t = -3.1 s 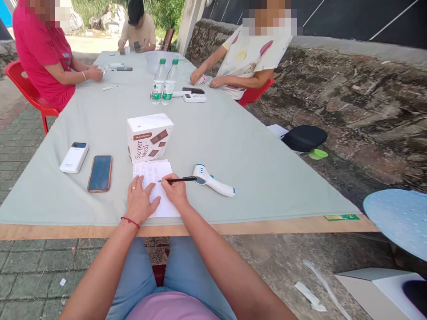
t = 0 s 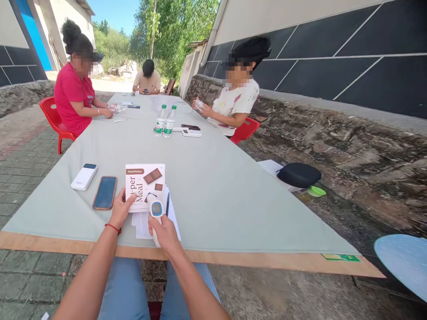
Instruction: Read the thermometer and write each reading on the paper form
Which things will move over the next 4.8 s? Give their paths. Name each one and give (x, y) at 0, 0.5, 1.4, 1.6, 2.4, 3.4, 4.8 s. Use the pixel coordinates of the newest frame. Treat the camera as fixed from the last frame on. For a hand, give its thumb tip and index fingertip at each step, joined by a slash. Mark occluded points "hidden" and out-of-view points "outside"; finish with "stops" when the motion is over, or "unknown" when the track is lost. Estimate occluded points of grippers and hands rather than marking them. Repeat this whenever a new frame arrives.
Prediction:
black pen: (167, 204) (167, 204) (167, 204) (167, 204) (187, 201) (179, 205) (180, 205)
white and blue infrared thermometer: (156, 217) (158, 209) (198, 198) (204, 205) stops
white and brown Super Meal box: (145, 187) (144, 186) (147, 161) stops
left hand: (137, 194)/(135, 189) (136, 193)/(133, 187) (136, 171)/(130, 164) (136, 187)/(127, 176) (155, 224)/(152, 209) (158, 228)/(156, 213) (158, 228)/(155, 213)
right hand: (148, 215)/(150, 221) (149, 212)/(148, 215) (198, 204)/(193, 196) (176, 201)/(168, 199) (168, 201)/(167, 201) (165, 206)/(164, 207) (166, 207)/(165, 208)

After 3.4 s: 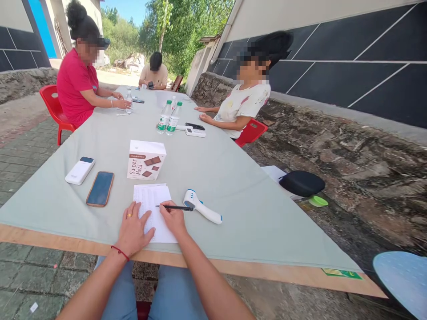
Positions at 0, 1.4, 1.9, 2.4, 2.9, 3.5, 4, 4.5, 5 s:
white and blue infrared thermometer: (202, 208) (202, 208) (202, 208) (202, 208) (202, 208) (202, 208) (202, 208) (197, 202) (158, 205)
white and brown Super Meal box: (146, 161) (146, 161) (146, 161) (146, 161) (146, 161) (146, 161) (146, 161) (144, 173) (140, 189)
left hand: (152, 228)/(151, 212) (152, 227)/(150, 212) (152, 228)/(151, 212) (151, 227)/(150, 212) (151, 227)/(150, 212) (151, 227)/(150, 211) (142, 201)/(133, 185) unknown
right hand: (161, 206)/(160, 207) (162, 207)/(161, 207) (163, 205)/(161, 207) (162, 205)/(160, 207) (162, 206)/(161, 207) (164, 205)/(162, 207) (174, 203)/(164, 195) (197, 208)/(196, 201) (148, 206)/(147, 212)

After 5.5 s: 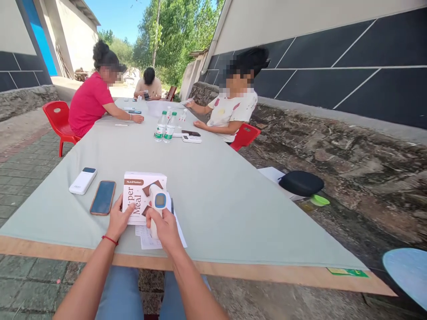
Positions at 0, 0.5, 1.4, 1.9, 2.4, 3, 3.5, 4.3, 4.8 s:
black pen: (172, 207) (172, 207) (172, 207) (176, 219) (183, 221) (170, 224) stops
white and blue infrared thermometer: (158, 209) (156, 207) (203, 206) (212, 215) stops
white and brown Super Meal box: (143, 197) (143, 197) (149, 175) (151, 166) stops
right hand: (149, 208)/(148, 218) (148, 209)/(149, 216) (203, 212)/(204, 207) (177, 209)/(175, 213) (167, 209)/(166, 208) (167, 215)/(167, 216) stops

